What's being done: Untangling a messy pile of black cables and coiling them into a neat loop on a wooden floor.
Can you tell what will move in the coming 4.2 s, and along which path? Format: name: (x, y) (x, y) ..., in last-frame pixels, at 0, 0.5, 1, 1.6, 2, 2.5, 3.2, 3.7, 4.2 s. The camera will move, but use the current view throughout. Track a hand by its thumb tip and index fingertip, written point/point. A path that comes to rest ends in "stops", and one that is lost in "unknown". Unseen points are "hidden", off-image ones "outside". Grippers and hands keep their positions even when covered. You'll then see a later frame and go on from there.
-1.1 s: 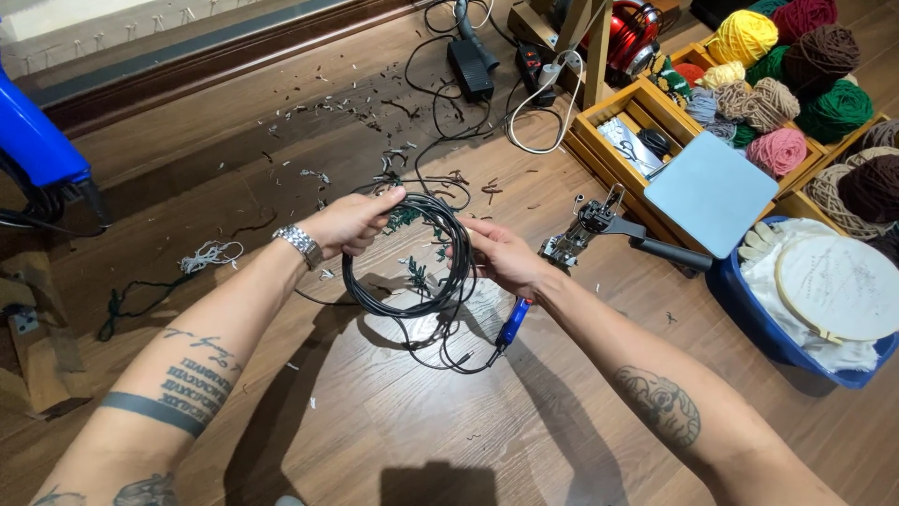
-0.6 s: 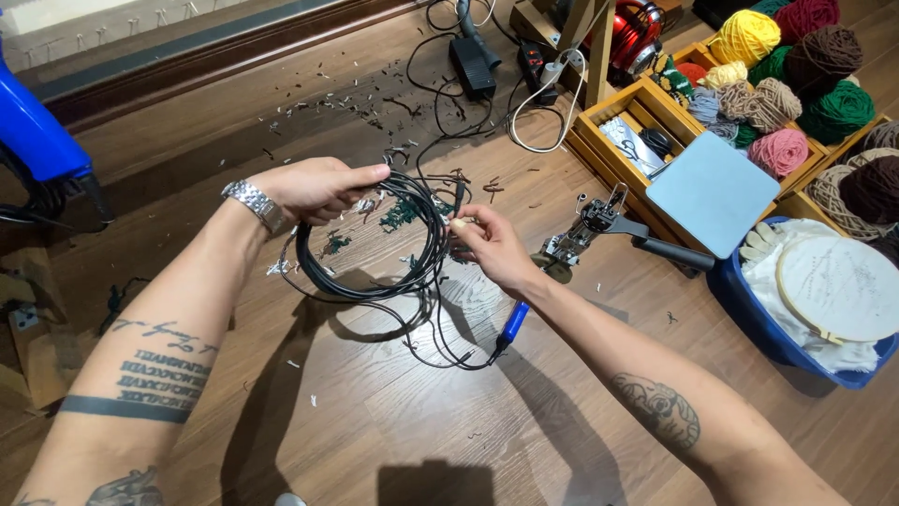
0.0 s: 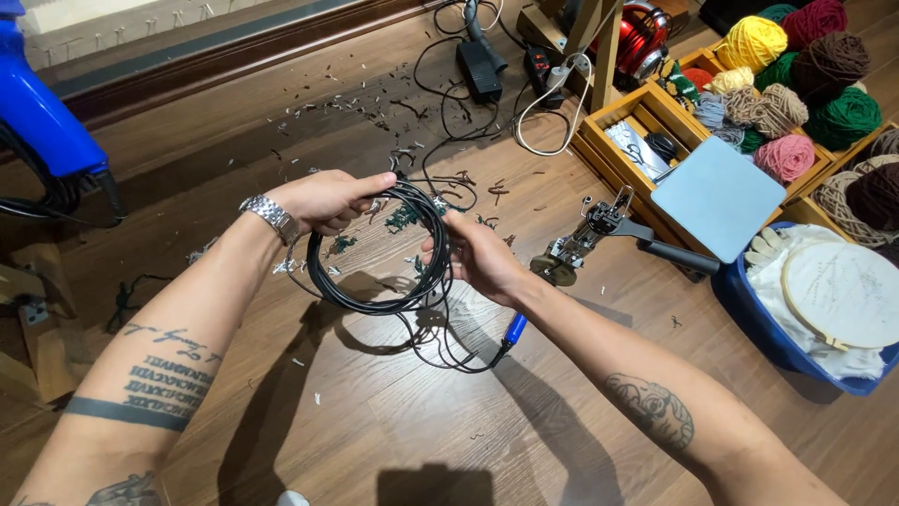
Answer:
coiled black cable: (378, 249) (388, 248) (406, 253) stops
left hand: (395, 179)/(351, 200) (398, 181)/(356, 203) (409, 220)/(398, 219) (421, 201)/(396, 230) (427, 206)/(415, 223) (430, 208)/(425, 209) (421, 202)/(419, 200) (428, 203)/(427, 206) (429, 213)/(406, 222)
right hand: (446, 212)/(429, 225) (427, 236)/(419, 231) (440, 236)/(430, 225) (453, 214)/(444, 206) (449, 212)/(439, 197) (441, 217)/(436, 191) (441, 214)/(429, 199) (456, 205)/(441, 199) (453, 239)/(446, 225)

